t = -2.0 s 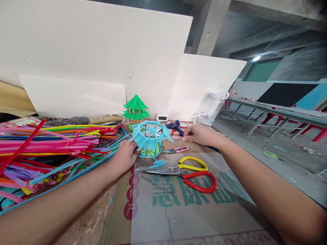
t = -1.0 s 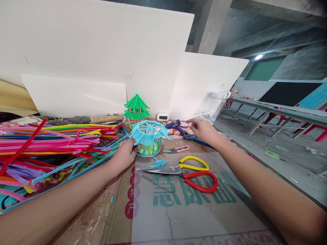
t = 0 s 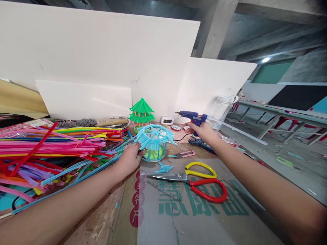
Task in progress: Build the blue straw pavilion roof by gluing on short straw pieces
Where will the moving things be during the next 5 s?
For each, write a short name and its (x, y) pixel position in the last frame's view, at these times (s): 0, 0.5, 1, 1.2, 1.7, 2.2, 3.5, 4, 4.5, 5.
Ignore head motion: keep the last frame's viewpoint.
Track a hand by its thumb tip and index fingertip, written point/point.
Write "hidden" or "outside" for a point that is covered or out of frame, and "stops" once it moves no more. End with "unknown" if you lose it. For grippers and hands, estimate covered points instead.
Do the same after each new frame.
dark blue hot glue gun: (193, 117) (201, 140) (197, 144) (194, 143) stops
right hand: (188, 123)/(185, 126) (190, 148)/(190, 150) (188, 152)/(190, 155) (187, 151)/(189, 155) (186, 152)/(185, 152) (186, 152)/(182, 148) stops

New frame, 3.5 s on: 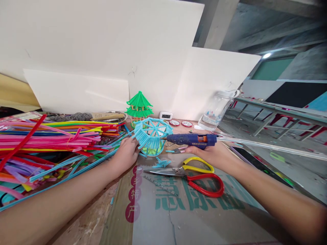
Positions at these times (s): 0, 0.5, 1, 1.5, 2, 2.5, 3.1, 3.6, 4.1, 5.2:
dark blue hot glue gun: (193, 140) (192, 141) (193, 141) (193, 140) (194, 140) (192, 141) (194, 139) (193, 140) (192, 142) (201, 117)
right hand: (183, 147)/(181, 143) (183, 149)/(181, 146) (183, 149)/(183, 146) (183, 147)/(182, 145) (183, 147)/(182, 145) (182, 148)/(183, 147) (183, 146)/(182, 144) (183, 147)/(181, 144) (182, 149)/(183, 146) (194, 122)/(190, 128)

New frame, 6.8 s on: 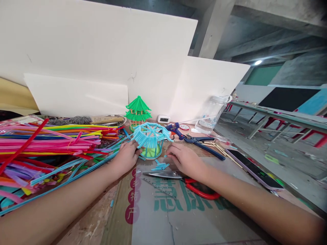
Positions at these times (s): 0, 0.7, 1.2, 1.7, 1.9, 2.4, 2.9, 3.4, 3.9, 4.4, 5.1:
short blue straw piece: (168, 151) (169, 141) (166, 144) (163, 144) (163, 144) (162, 144) (162, 144) (162, 145) (162, 144) hidden hidden
left hand: (140, 150)/(142, 148) (139, 150)/(138, 153) (139, 150)/(138, 154) (140, 150)/(140, 152) (140, 150)/(140, 152) (140, 150)/(139, 153) (141, 150)/(141, 151) (140, 151)/(141, 151) (140, 151)/(141, 151) (140, 151)/(141, 150) (142, 150)/(145, 147)
right hand: (170, 156)/(168, 158) (168, 143)/(169, 149) (166, 146)/(167, 150) (163, 148)/(165, 156) (162, 147)/(165, 156) (161, 148)/(164, 156) (162, 146)/(164, 154) (163, 145)/(163, 154) (162, 146)/(164, 154) (164, 156)/(162, 139) (164, 154)/(162, 144)

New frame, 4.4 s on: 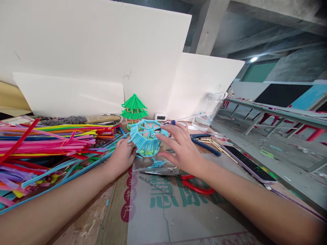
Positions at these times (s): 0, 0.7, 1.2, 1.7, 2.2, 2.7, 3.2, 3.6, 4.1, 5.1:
right hand: (160, 153)/(157, 136) (160, 152)/(157, 142) (159, 155)/(155, 138) (160, 153)/(158, 136) (162, 152)/(162, 152) (163, 153)/(166, 156) (163, 152)/(160, 143) (161, 150)/(157, 139) (161, 150)/(158, 141) (135, 91)/(138, 91)

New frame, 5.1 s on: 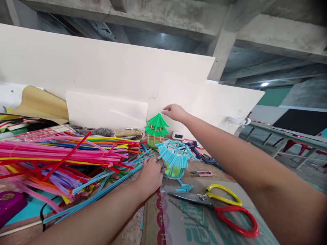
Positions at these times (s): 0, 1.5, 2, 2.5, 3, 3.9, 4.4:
blue straw pavilion: (175, 159) (173, 159) (177, 160) (193, 161) (198, 162) stops
right hand: (162, 112)/(164, 112) (162, 116)/(165, 116) (181, 131)/(179, 130) (191, 172)/(185, 152) (190, 169)/(186, 157) (187, 173)/(184, 157) (187, 172)/(185, 159)

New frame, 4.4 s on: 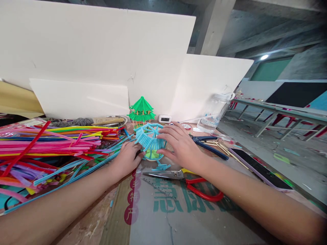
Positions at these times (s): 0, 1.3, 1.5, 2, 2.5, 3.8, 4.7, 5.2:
long light blue straw: hidden hidden hidden (123, 144) (152, 138) (173, 158) (162, 162) (164, 163)
left hand: (145, 152)/(144, 153) (137, 146)/(141, 145) (132, 147)/(134, 148) (118, 150)/(116, 153) (149, 141)/(148, 144) (154, 174)/(164, 183) (162, 164)/(162, 164) (163, 169)/(164, 170)
right hand: (158, 152)/(156, 139) (175, 133)/(177, 136) (178, 134)/(179, 137) (175, 139)/(176, 142) (159, 140)/(147, 130) (181, 158)/(175, 162) (175, 156)/(172, 157) (168, 163)/(164, 162)

